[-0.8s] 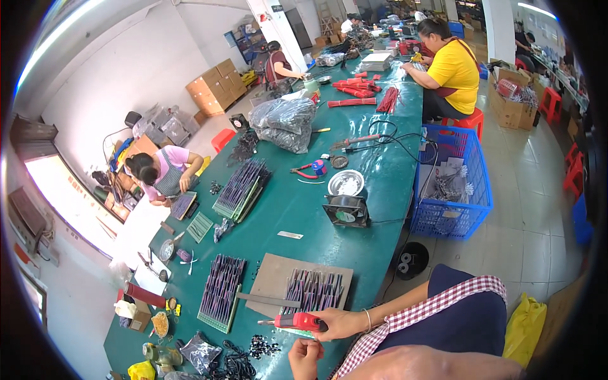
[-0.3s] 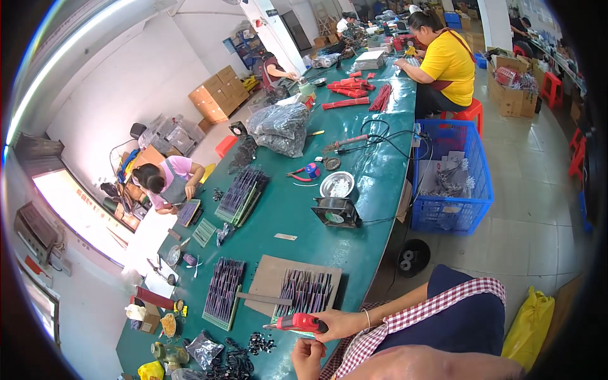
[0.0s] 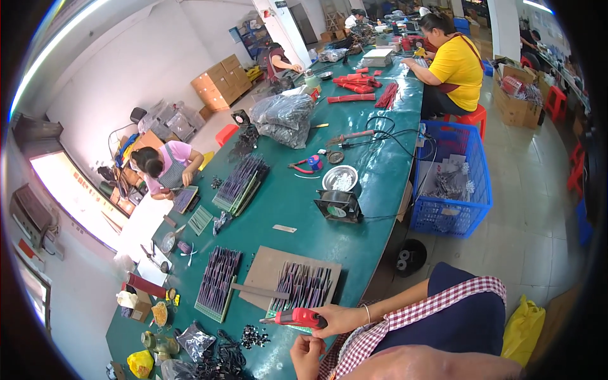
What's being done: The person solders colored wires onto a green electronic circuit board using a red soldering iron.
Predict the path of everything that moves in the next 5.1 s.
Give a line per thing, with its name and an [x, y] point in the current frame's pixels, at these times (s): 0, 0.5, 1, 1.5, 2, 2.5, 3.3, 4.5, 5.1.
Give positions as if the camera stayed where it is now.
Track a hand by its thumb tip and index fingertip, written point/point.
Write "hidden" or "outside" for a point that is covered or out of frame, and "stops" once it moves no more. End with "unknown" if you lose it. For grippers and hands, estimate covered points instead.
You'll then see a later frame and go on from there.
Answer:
red soldering gun: [302, 317] [301, 321] [320, 278] [323, 283] [321, 288] [323, 288] [323, 287] [322, 280] [302, 290]
left hand: [315, 335]/[318, 339] [315, 336]/[319, 341] [286, 334]/[289, 339] [285, 326]/[289, 328] stops
right hand: [317, 335]/[302, 321] [314, 337]/[304, 324] [322, 298]/[321, 290] [328, 296]/[325, 292] [328, 302]/[326, 299] [330, 303]/[333, 303] [329, 301]/[328, 297] [328, 296]/[325, 292] [309, 316]/[301, 301]

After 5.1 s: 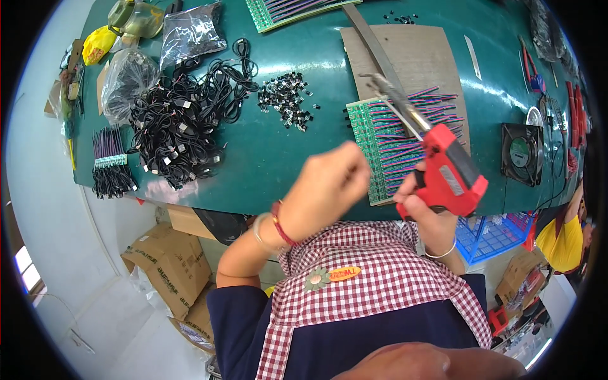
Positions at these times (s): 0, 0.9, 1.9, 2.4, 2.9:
red soldering gun: [445, 166] [451, 175] [441, 185] stops
left hand: [360, 170]/[358, 169] [348, 139]/[347, 144] [351, 133]/[344, 139] stops
right hand: [409, 198]/[420, 163] [427, 198]/[429, 177] [422, 206]/[422, 199] [423, 207]/[423, 193] [422, 205]/[423, 185]

